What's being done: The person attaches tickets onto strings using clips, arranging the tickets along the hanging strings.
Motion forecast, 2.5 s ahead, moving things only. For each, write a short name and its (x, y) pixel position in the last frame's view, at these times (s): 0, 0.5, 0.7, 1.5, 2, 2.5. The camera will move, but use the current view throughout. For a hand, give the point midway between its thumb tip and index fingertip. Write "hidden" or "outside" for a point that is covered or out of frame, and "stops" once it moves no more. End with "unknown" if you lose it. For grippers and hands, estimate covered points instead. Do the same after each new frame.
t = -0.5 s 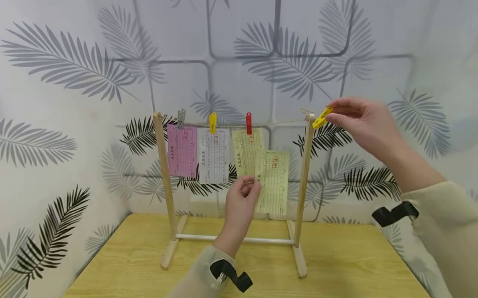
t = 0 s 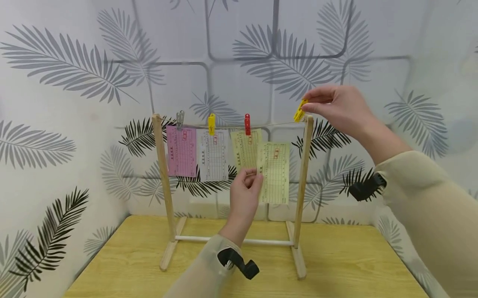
light green paper ticket: (273, 173) (277, 165) (278, 163) (283, 160) (282, 160) hidden
yellow plastic clip: (300, 111) (294, 112) (291, 112) (286, 120) (286, 123) hidden
left hand: (261, 171) (265, 163) (267, 162) stops
right hand: (298, 109) (290, 107) (288, 107) (282, 115) (281, 118) unknown

